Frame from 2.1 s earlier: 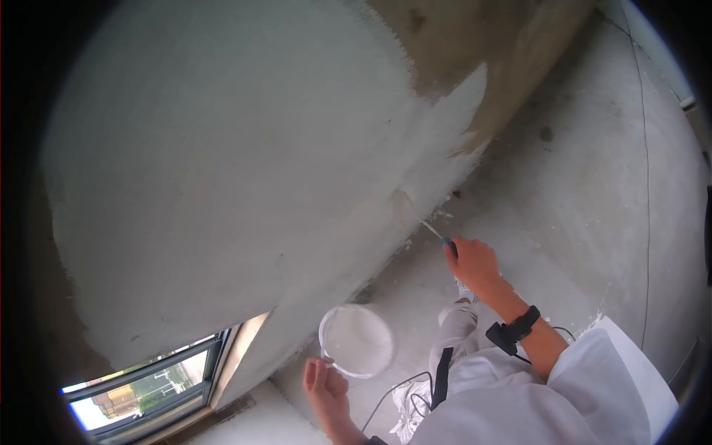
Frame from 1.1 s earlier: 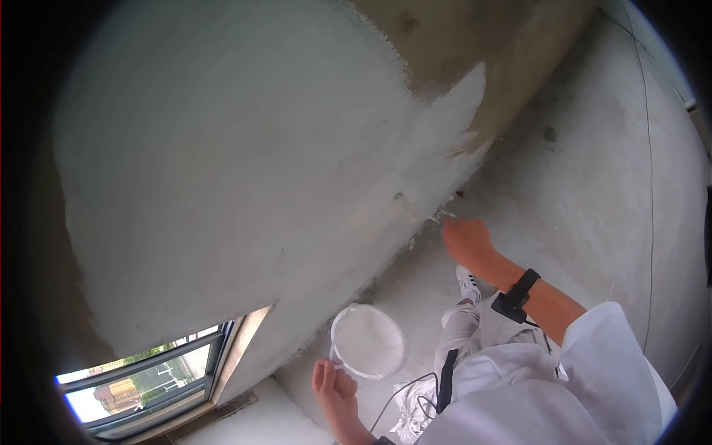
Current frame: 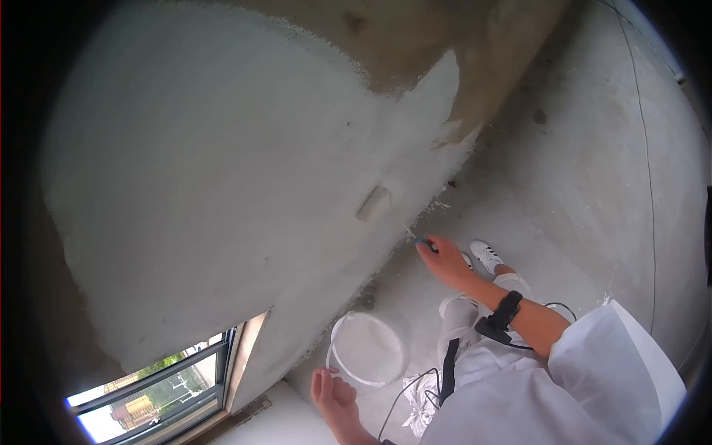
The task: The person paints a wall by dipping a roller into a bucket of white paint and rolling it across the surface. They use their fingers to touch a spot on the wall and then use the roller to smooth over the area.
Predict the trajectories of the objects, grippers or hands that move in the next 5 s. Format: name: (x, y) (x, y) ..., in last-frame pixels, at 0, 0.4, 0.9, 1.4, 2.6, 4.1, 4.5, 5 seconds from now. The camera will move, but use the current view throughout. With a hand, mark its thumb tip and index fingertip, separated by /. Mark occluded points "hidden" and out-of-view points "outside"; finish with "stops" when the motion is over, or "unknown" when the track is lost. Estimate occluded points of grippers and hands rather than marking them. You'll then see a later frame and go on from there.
paint roller with blue handle: (402, 225) (407, 220) (353, 188) (409, 212) (613, 254) (422, 359) (379, 386) (378, 364)
white paint bucket: (368, 349) (368, 349) (359, 361) (371, 358) (387, 435) (368, 379) (359, 366) (361, 359)
left hand: (322, 371)/(333, 376) (325, 374)/(336, 378) (319, 387)/(331, 390) (337, 384)/(347, 384) (370, 444)/(377, 439) (335, 376)/(358, 349) (327, 359)/(344, 339) (353, 353)/(357, 334)
right hand: (421, 245)/(426, 251) (425, 240)/(431, 243) (426, 255)/(428, 264) (433, 233)/(438, 243) (615, 280)/(620, 278) (481, 348)/(461, 349) (411, 384)/(392, 381) (412, 362)/(405, 357)

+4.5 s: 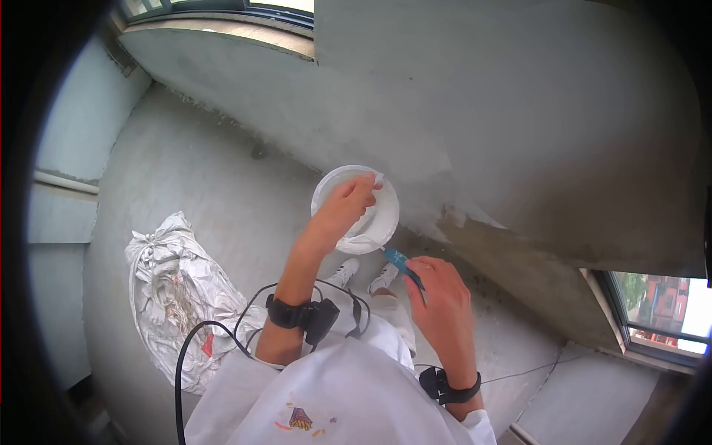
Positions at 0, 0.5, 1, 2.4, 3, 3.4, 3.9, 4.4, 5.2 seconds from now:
paint roller with blue handle: (380, 247) (382, 234) (389, 231) (428, 217) (468, 223) (575, 206) (513, 210) (499, 190) (544, 249)
white paint bucket: (355, 209) (369, 211) (378, 215) (419, 154) (435, 156) (425, 141) (381, 169) (372, 173) (391, 200)
left hand: (369, 175)/(381, 188) (382, 205)/(395, 204) (368, 196)/(380, 190) (424, 133)/(425, 137) (451, 107)/(447, 116) (432, 101)/(430, 109) (376, 128)/(377, 134) (360, 144)/(362, 149) (372, 172)/(372, 177)
right hand: (412, 280)/(414, 264) (400, 267)/(410, 261) (397, 272)/(408, 272) (445, 281)/(455, 279) (471, 283)/(486, 277) (555, 268)/(567, 265) (490, 250)/(491, 254) (494, 237)/(497, 239) (534, 287)/(535, 290)

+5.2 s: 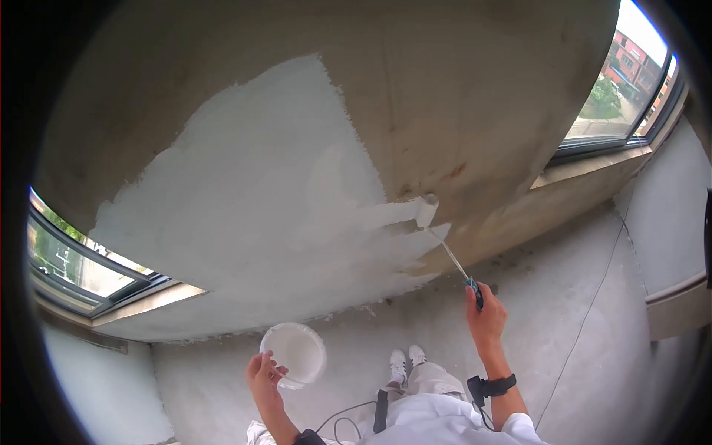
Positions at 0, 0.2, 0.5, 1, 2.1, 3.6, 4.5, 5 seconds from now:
paint roller with blue handle: (447, 249) (467, 242) (460, 246) (359, 261) (464, 244) (265, 282) (467, 243) (489, 235)
white paint bucket: (294, 355) (300, 351) (309, 349) (287, 365) (308, 361) (268, 384) (306, 348) (344, 341)
left hand: (265, 355)/(270, 355) (265, 354)/(271, 354) (272, 354)/(278, 354) (251, 366)/(257, 365) (272, 361)/(278, 360) (245, 387)/(251, 385) (270, 353)/(276, 353) (305, 349)/(311, 349)
right hand: (470, 289)/(478, 286) (490, 281)/(494, 279) (483, 284)/(488, 279) (401, 302)/(408, 294) (488, 279)/(492, 278) (308, 307)/(315, 299) (493, 276)/(503, 282) (512, 269)/(519, 273)

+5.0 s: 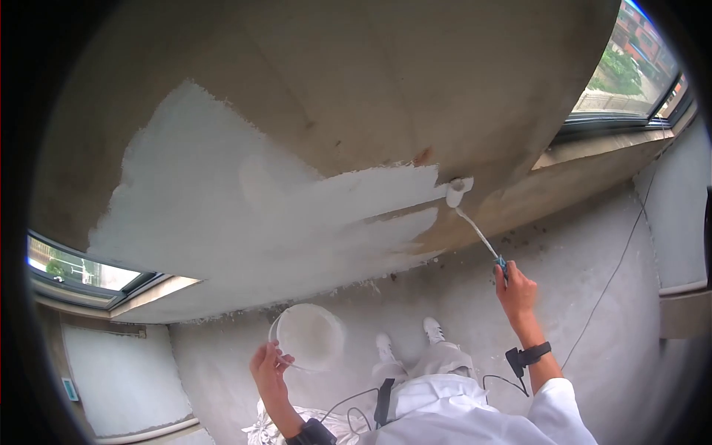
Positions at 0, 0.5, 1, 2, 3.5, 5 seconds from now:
paint roller with blue handle: (474, 226) (310, 276) (342, 269) (489, 226) (410, 212) (324, 259)
white paint bucket: (308, 337) (258, 359) (237, 366) (332, 319) (323, 364) (256, 348)
left hand: (269, 344)/(276, 343) (232, 365)/(238, 365) (218, 360)/(225, 359) (295, 324)/(301, 325) (281, 366)/(290, 367) (240, 347)/(248, 347)
right hand: (499, 267)/(508, 273) (344, 301)/(355, 299) (379, 295)/(391, 294) (510, 263)/(517, 269) (438, 266)/(438, 280) (366, 335)/(369, 317)

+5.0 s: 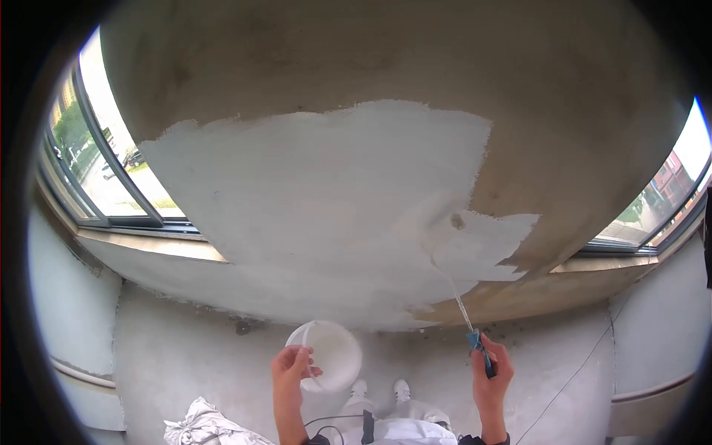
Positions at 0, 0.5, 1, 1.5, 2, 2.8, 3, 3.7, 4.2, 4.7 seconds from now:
paint roller with blue handle: (454, 289) (389, 267) (479, 285) (549, 284) (481, 275) (537, 274) (569, 277) (428, 248) (418, 254) (393, 259)
white paint bucket: (325, 356) (288, 344) (309, 353) (325, 338) (322, 356) (322, 352) (353, 334) (336, 340) (276, 354) (266, 345)
left hand: (305, 351)/(311, 352) (276, 337)/(282, 339) (286, 332)/(292, 335) (306, 321)/(313, 325) (297, 336)/(304, 339) (300, 326)/(306, 329) (330, 316)/(334, 319) (316, 323)/(320, 327) (260, 342)/(266, 345) (248, 333)/(256, 337)
right hand: (475, 351)/(479, 338) (431, 332)/(435, 318) (505, 338)/(510, 329) (557, 332)/(561, 326) (507, 335)/(509, 322) (558, 327)/(560, 320) (580, 322)/(580, 318) (475, 305)/(478, 299) (462, 305)/(471, 307) (419, 315)/(431, 320)

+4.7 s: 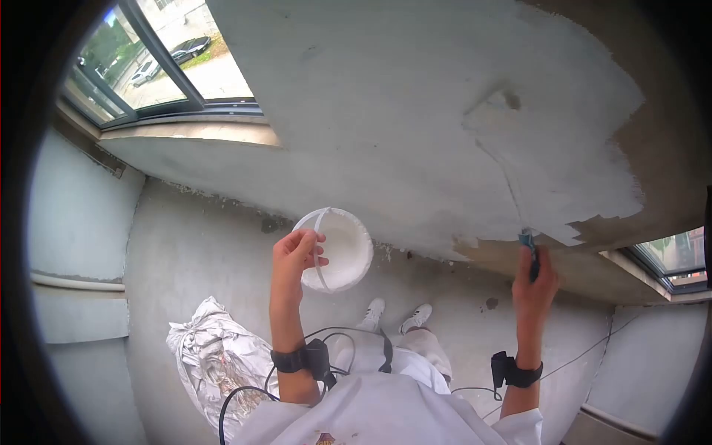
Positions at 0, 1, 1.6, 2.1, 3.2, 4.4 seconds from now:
paint roller with blue handle: (507, 181) (556, 231) (598, 260) (608, 271) (597, 266) (571, 258)
white paint bucket: (333, 249) (377, 254) (471, 287) (488, 276) (485, 294) (500, 289)
left hand: (312, 231)/(322, 237) (351, 235)/(357, 242) (451, 263)/(450, 269) (478, 256)/(472, 263) (471, 283)/(467, 288) (493, 275)/(488, 280)
right hand: (522, 250)/(527, 258) (573, 271)/(576, 286) (606, 291)/(608, 302) (612, 299)/(613, 311) (604, 294)/(607, 304) (579, 283)/(583, 292)

